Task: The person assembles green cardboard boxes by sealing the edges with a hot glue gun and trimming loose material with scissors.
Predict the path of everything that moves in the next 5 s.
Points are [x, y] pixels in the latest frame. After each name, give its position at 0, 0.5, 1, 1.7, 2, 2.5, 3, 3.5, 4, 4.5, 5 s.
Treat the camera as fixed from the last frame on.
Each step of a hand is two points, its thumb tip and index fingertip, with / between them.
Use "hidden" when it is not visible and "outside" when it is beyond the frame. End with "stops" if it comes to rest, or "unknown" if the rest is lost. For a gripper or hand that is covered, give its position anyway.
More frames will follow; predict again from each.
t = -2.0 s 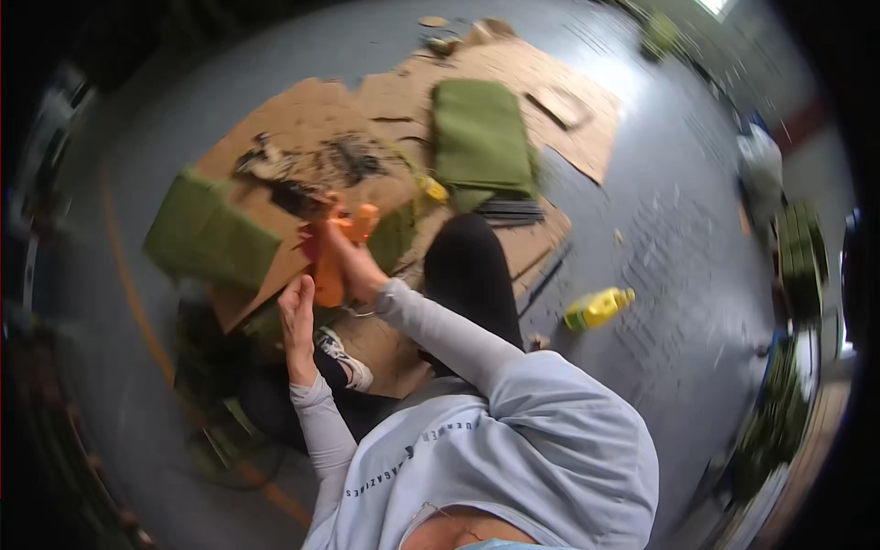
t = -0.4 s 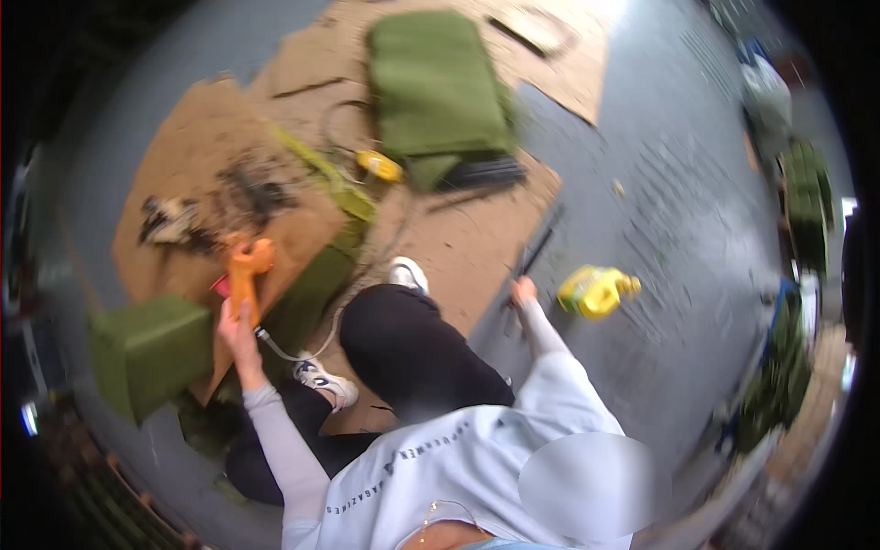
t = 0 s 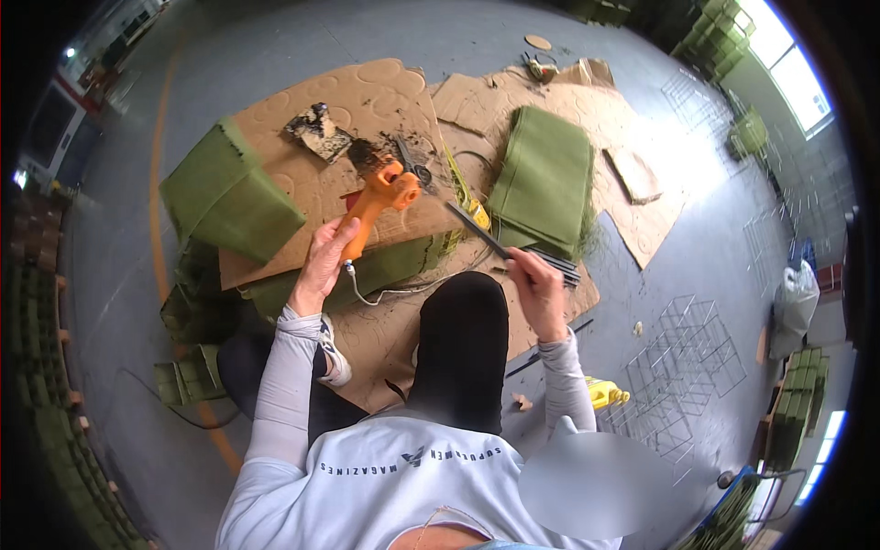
orange hot glue gun: [384, 188] [383, 191] [374, 180] [442, 171] [358, 209] [303, 248] [278, 258] [291, 249] [298, 240] stops
black glue stick: [492, 243] [464, 251] [451, 246] [445, 321] [349, 349] [324, 329] [324, 335] [321, 331] [311, 339] [295, 341] [303, 357]
green box: [230, 195] [230, 195] [230, 195] [230, 195] [226, 191] [220, 193] [208, 199] [202, 205] [192, 213] [184, 221] [154, 254]
left hand: [352, 221]/[365, 217] [349, 231]/[367, 228] [361, 230]/[369, 217] [202, 243]/[190, 234] [203, 230]/[196, 222] [188, 225]/[187, 214] [184, 226]/[180, 212] [185, 224]/[178, 210] [183, 221]/[179, 212] [181, 218]/[177, 206] [383, 289]/[377, 274]
right hand: [511, 265]/[510, 253] [485, 261]/[485, 250] [485, 244]/[484, 235] [402, 199]/[408, 166] [341, 241]/[339, 212] [297, 269]/[286, 254] [266, 279]/[262, 275] [274, 269]/[273, 262] [281, 257]/[284, 263] [285, 249]/[284, 246] [278, 255]/[281, 242]

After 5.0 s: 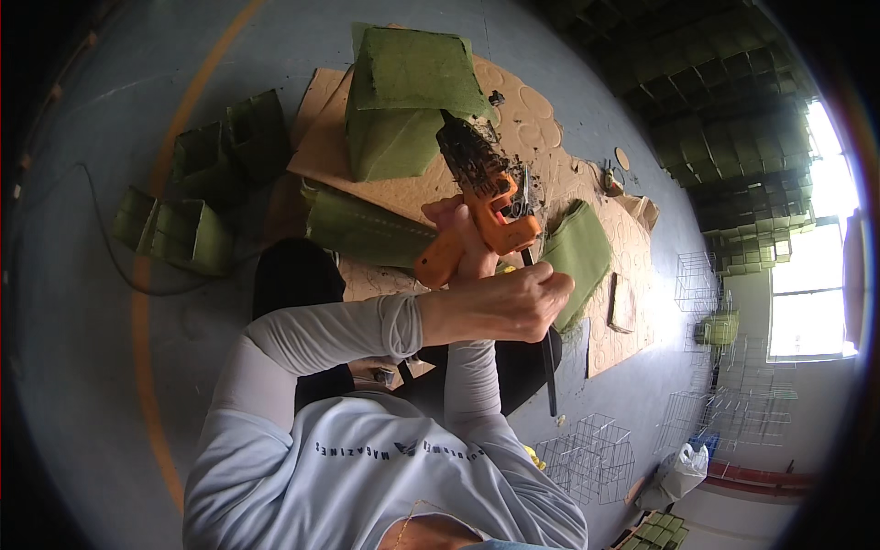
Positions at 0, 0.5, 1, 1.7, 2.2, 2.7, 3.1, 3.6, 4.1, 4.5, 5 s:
orange hot glue gun: [488, 206] [487, 220] [494, 237] [500, 242] [498, 220] [511, 208] [525, 203] [527, 202] [532, 203] [528, 203] [524, 204]
black glue stick: [546, 340] [573, 352] [552, 377] [558, 359] [565, 346] [568, 338] [578, 331] stops
green box: [408, 100] [408, 100] [408, 100] [408, 100] [427, 93] [423, 96] [413, 101] [385, 105] [382, 104] stops
left hand: [529, 303]/[539, 291] [544, 304]/[564, 281] [547, 347]/[561, 329] [489, 210]/[502, 195] [429, 105]/[433, 100] [433, 90]/[429, 93] [441, 82]/[437, 86] stops
right hand: [459, 207]/[455, 193] [456, 223]/[461, 193] [467, 235]/[470, 204] [452, 250]/[468, 218] [468, 220]/[460, 204] [483, 207]/[484, 193] [502, 200]/[500, 186] [504, 199]/[498, 191] [512, 197]/[506, 188] [509, 198]/[504, 187] [502, 200]/[496, 191]

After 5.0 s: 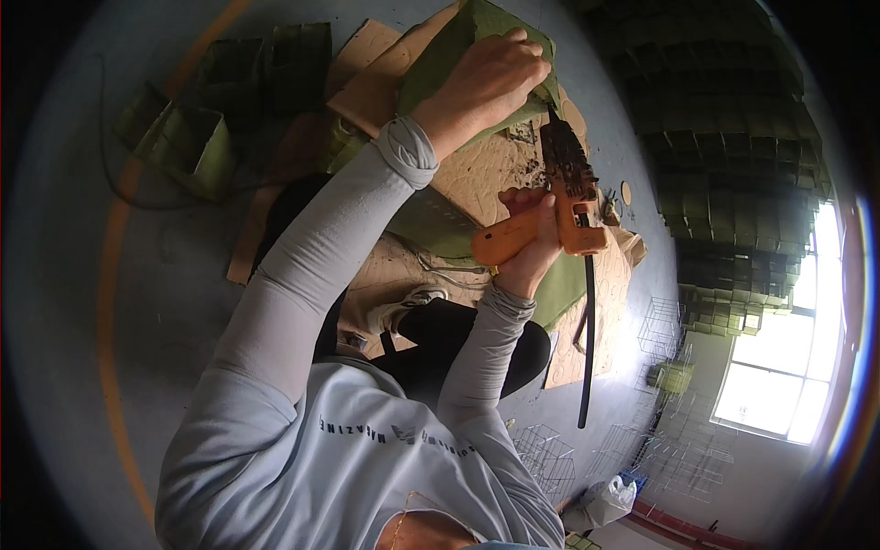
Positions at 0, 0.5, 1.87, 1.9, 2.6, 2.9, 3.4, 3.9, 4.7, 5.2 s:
orange hot glue gun: [567, 208] [562, 204] [555, 203] [556, 204] [540, 197] [547, 200] [541, 199] [536, 195] [525, 191] [525, 189]
black glue stick: [590, 338] [585, 337] [576, 336] [576, 337] [571, 330] [573, 333] [569, 331] [565, 330] stops
green box: [473, 71] [475, 70] [500, 79] [500, 80] [504, 77] [504, 77] [502, 77] [500, 77] stops
left hand: [527, 70]/[528, 73] [526, 69]/[528, 73] [522, 69]/[519, 66] [521, 69]/[519, 65] [518, 67]/[518, 60] [515, 66]/[516, 58] [502, 59]/[506, 48] [498, 59]/[503, 47] [483, 53]/[488, 41] [477, 51]/[483, 36]
right hand: [548, 198]/[543, 187] [544, 196]/[541, 185] [529, 192]/[524, 179] [531, 193]/[525, 181] [512, 185]/[497, 181] [518, 188]/[507, 181] [507, 185]/[497, 181] [503, 184]/[493, 180] [490, 181]/[484, 173] [484, 180]/[481, 168]

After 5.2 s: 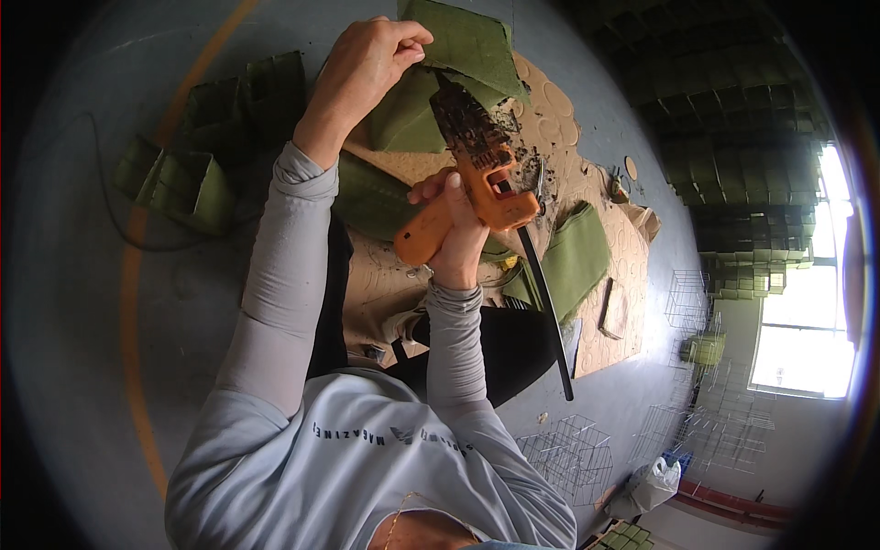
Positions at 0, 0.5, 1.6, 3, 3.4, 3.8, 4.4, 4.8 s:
orange hot glue gun: [483, 176] [479, 179] [520, 148] stops
black glue stick: [551, 311] [550, 312] [541, 226] [532, 229] stops
left hand: [422, 51]/[425, 35] [419, 52]/[421, 37] [398, 113]/[380, 91] [422, 109]/[405, 111] [380, 79]/[378, 61] [418, 106]/[416, 113] [481, 100]/[479, 115] [479, 105]/[475, 125]
right hand: [450, 175]/[448, 164] [452, 183]/[447, 172] [519, 139]/[504, 132] [515, 120]/[470, 107] [437, 126]/[456, 114] [513, 148]/[499, 142] [503, 116]/[492, 118] [495, 118]/[493, 111]

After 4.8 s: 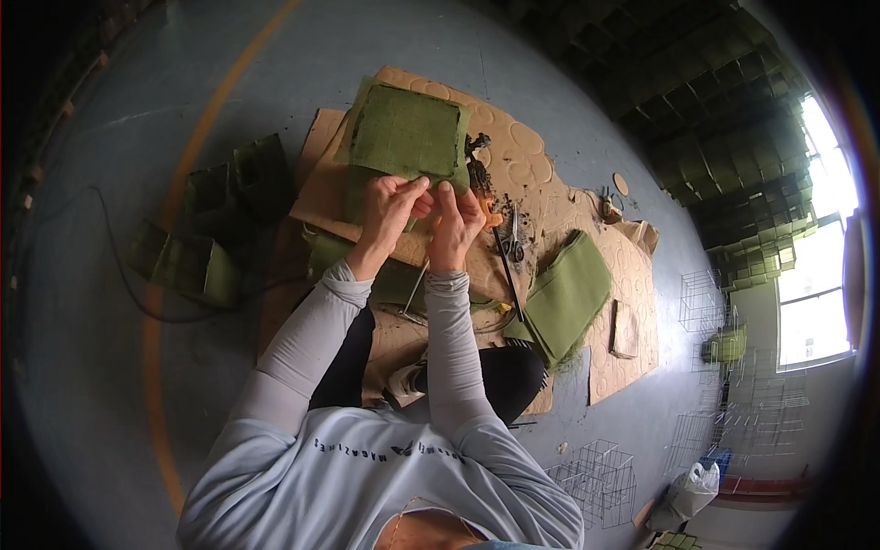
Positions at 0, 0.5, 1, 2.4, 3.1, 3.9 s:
left hand: [426, 177]/[428, 195] [406, 171]/[410, 185] [405, 172]/[409, 182] [391, 166]/[397, 174] [385, 167]/[389, 176] [366, 162]/[373, 173]
right hand: [445, 185]/[443, 178] [447, 180]/[442, 179] [422, 176]/[415, 188] [426, 169]/[422, 184] [407, 165]/[403, 175] [408, 166]/[405, 180]

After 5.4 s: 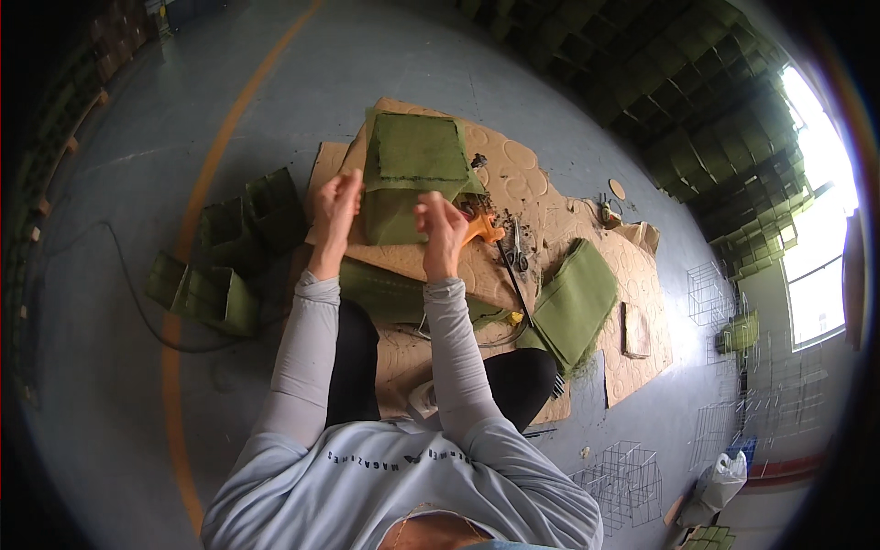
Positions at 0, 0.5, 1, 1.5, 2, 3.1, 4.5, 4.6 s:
green box: [414, 172] [415, 175] [430, 187] [417, 191] [417, 191] [418, 195] [412, 197] [411, 198]
left hand: [355, 167]/[358, 185] [388, 109]/[388, 110] [380, 148]/[376, 145] [372, 147]/[371, 163] [380, 135]/[380, 126] [380, 152]/[369, 142] unknown
right hand: [443, 194]/[427, 205] [472, 185]/[460, 192] [496, 171]/[478, 178] [478, 173]/[467, 176] [465, 201]/[451, 202] [474, 159]/[463, 165] [469, 213]/[451, 216] [466, 217]/[451, 219]

